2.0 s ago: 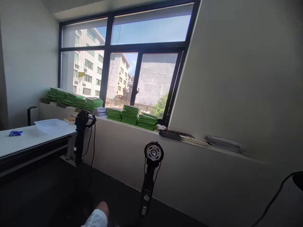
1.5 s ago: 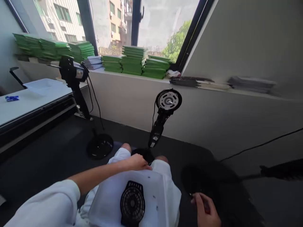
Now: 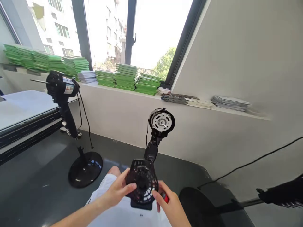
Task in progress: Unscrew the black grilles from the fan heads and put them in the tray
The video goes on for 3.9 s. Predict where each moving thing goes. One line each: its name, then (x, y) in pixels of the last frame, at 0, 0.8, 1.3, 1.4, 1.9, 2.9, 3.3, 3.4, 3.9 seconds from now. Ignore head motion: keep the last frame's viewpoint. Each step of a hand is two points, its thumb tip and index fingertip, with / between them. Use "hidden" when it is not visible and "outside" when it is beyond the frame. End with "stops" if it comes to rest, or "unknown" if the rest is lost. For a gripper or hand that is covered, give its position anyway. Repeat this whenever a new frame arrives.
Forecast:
black round fan grille: (142, 183) (165, 124) (165, 121) (164, 122) (165, 121) (162, 120) stops
red-handled screwdriver: (166, 198) hidden hidden hidden hidden (184, 146) (175, 183) (173, 192) outside
left hand: (136, 185)/(138, 172) (158, 122)/(154, 117) (156, 117)/(155, 112) (158, 117)/(155, 110) (159, 115)/(157, 109) (146, 120)/(144, 107) outside/(132, 226) outside outside
right hand: (151, 187)/(150, 184) (175, 126)/(177, 136) (173, 123)/(174, 127) (172, 122)/(172, 119) (173, 122)/(172, 118) (190, 136)/(192, 125) (165, 215)/(162, 206) (160, 221)/(155, 213) (153, 225)/(148, 220)

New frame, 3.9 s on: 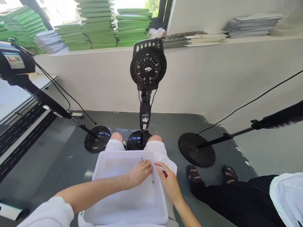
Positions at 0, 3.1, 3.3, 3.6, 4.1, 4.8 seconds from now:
black round fan grille: (148, 65) (148, 65) (148, 65) (148, 65) (155, 64) (156, 67)
red-handled screwdriver: (165, 174) hidden hidden (188, 80) (182, 72) (178, 77)
small metal screw: hidden hidden hidden (171, 72) (164, 69) hidden

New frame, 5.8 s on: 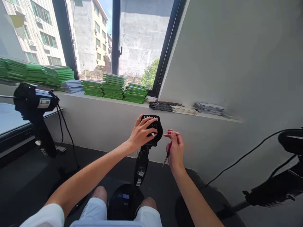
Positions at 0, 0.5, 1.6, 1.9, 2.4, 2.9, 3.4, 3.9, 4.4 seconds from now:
red-handled screwdriver: (169, 150) (186, 143) (186, 145) (182, 146) (173, 145) (174, 141) (173, 139) stops
left hand: (157, 133)/(157, 132) (157, 133)/(157, 133) (157, 132)/(158, 133) (156, 132)/(157, 132) (152, 135)/(146, 112) stops
right hand: (172, 130)/(168, 133) (203, 134)/(191, 148) (204, 139)/(190, 153) (194, 141)/(183, 152) (177, 151)/(173, 147) (172, 144)/(179, 142) (172, 141)/(179, 139) (172, 139)/(179, 136) (170, 137)/(181, 137)

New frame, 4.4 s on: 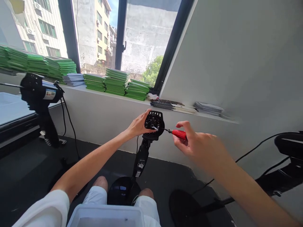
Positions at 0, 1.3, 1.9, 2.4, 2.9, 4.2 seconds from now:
right hand: (173, 131)/(182, 132) (173, 129)/(181, 129) (174, 127)/(182, 127) (170, 126)/(182, 124) (164, 134)/(178, 131) (174, 127)/(187, 131)

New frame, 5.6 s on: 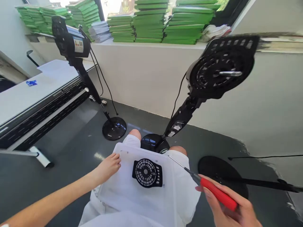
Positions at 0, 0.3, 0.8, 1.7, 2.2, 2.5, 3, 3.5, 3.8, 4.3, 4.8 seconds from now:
black round fan grille: (223, 67) (223, 67) (223, 67) (223, 67) (223, 67) (223, 67) (223, 67) (230, 68) (229, 68) (229, 70) (231, 68)
red-handled screwdriver: (208, 187) (203, 192) (211, 196) (210, 176) (210, 164) (219, 158) outside (289, 60) (268, 61) (276, 85) hidden
small metal screw: hidden hidden hidden (180, 167) (187, 156) (195, 143) (275, 55) hidden hidden hidden hidden
left hand: (116, 167)/(116, 167) (118, 165)/(118, 166) (127, 163)/(130, 164) (184, 177)/(188, 131) (189, 153)/(183, 120) (198, 139)/(184, 113) (217, 51)/(199, 28) (238, 43)/(244, 40) (236, 47)/(243, 37) (231, 61)/(241, 56) (233, 61)/(236, 60)
right hand: (207, 185)/(214, 181) (202, 190)/(207, 186) (210, 192)/(214, 190) (184, 166)/(179, 169) (186, 155)/(188, 159) (200, 144)/(195, 144) (288, 54)/(277, 62) (244, 56)/(237, 61) (241, 56)/(241, 51) (233, 55)/(248, 41) unknown

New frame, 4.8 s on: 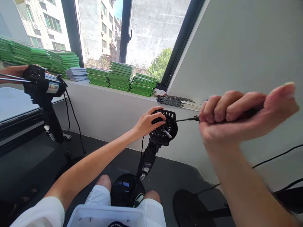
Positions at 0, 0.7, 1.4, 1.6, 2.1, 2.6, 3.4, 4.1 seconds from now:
red-handled screwdriver: (218, 116) (195, 118) (187, 125) (187, 127) (180, 116) (180, 115) (179, 120) (181, 119)
left hand: (164, 121)/(165, 120) (164, 121)/(165, 120) (164, 120)/(166, 119) (164, 119)/(167, 117) (160, 118)/(164, 115) (158, 118)/(165, 115) (157, 120)/(163, 118) (157, 120)/(164, 118)
right hand: (279, 79)/(234, 121) (227, 96)/(206, 123) (182, 126)/(178, 122) (181, 127)/(193, 129) (178, 112)/(184, 110) (178, 117)/(183, 106) (177, 122)/(180, 109) (177, 120)/(185, 115)

